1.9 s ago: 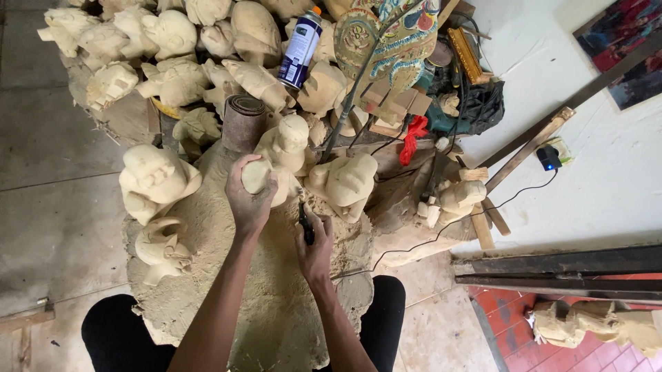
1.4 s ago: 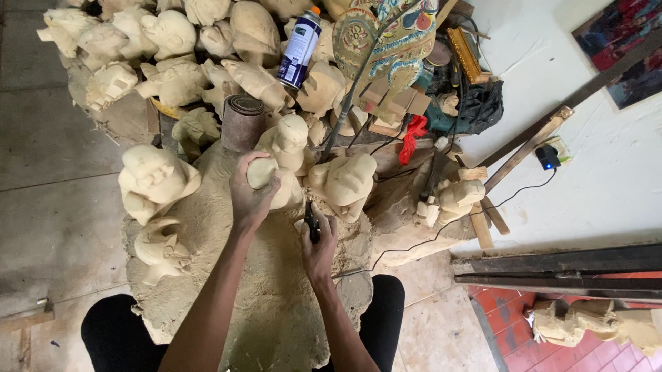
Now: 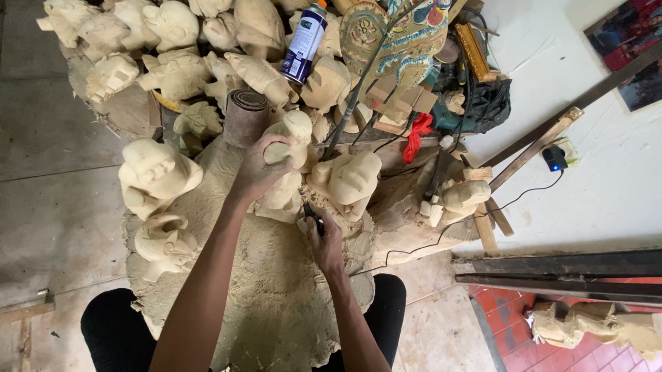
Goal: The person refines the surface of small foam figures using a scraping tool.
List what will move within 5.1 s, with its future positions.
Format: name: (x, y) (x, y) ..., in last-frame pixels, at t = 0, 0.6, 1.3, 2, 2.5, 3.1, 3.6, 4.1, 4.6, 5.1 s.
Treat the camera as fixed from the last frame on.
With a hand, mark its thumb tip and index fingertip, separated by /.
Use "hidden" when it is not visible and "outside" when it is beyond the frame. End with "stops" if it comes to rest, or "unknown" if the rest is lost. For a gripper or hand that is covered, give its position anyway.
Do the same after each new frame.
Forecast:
left hand: (293, 163)/(291, 147) (295, 168)/(292, 149) (300, 172)/(297, 154) (302, 175)/(298, 155) (299, 175)/(297, 156) (303, 175)/(295, 157) (312, 171)/(295, 152) (304, 176)/(292, 146) stops

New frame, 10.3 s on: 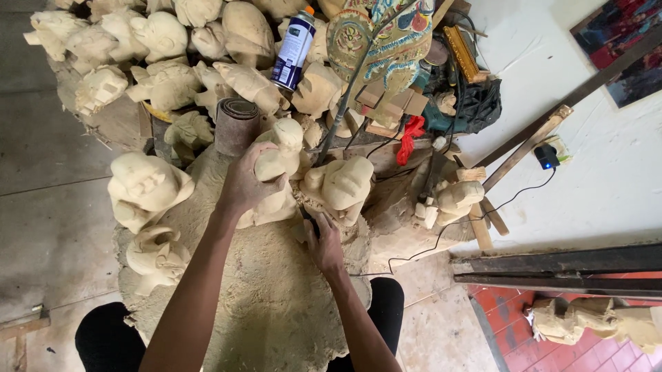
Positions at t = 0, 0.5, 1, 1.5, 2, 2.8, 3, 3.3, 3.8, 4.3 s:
left hand: (287, 179)/(277, 146) (283, 178)/(271, 144) (283, 177)/(270, 144) (281, 176)/(268, 144) (276, 172)/(263, 144) (277, 175)/(262, 146) (278, 174)/(263, 147) (276, 173)/(261, 146) stops

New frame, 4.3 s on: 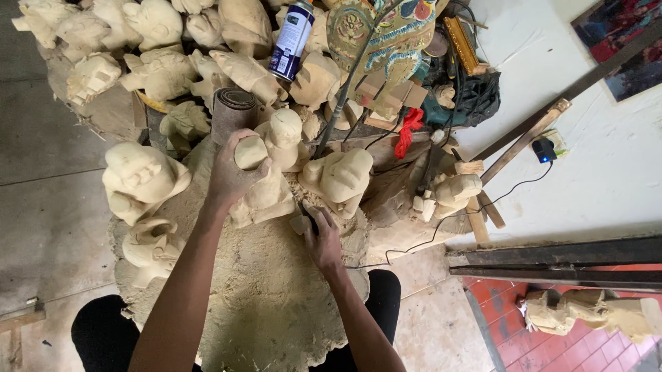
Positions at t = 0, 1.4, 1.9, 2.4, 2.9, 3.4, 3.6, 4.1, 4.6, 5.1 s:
black corded rotary carving tool: (308, 217) (303, 217) (299, 216) (309, 216) (312, 219) (312, 222) (311, 222) (309, 217) (315, 224) (309, 231)
right hand: (304, 218)/(303, 209) (300, 219)/(299, 205) (295, 221)/(293, 206) (305, 218)/(303, 200) (306, 221)/(302, 208) (307, 221)/(305, 215) (308, 221)/(305, 216) (307, 221)/(303, 214) (310, 227)/(306, 219) (305, 231)/(299, 221)

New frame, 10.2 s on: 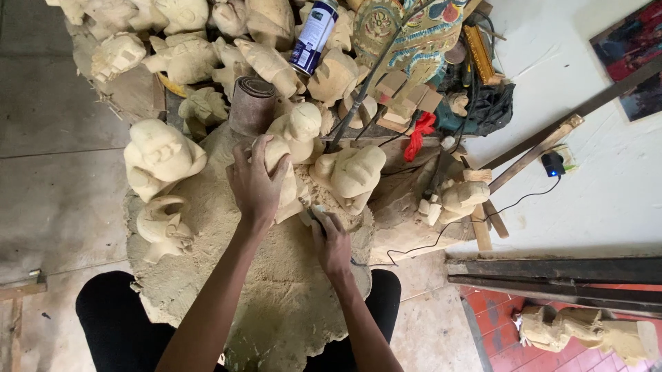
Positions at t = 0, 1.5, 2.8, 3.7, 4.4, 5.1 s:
black corded rotary carving tool: (317, 220) (329, 213) (324, 219) (317, 213) (312, 211) (311, 209)
left hand: (289, 160)/(269, 137) (286, 156)/(265, 134) (282, 155)/(263, 137) (299, 171)/(276, 153) (296, 170)/(271, 155) (295, 169)/(270, 155)
right hand: (313, 221)/(310, 208) (331, 234)/(328, 206) (315, 230)/(320, 208) (314, 218)/(316, 202) (311, 220)/(312, 196) (311, 219)/(311, 195)

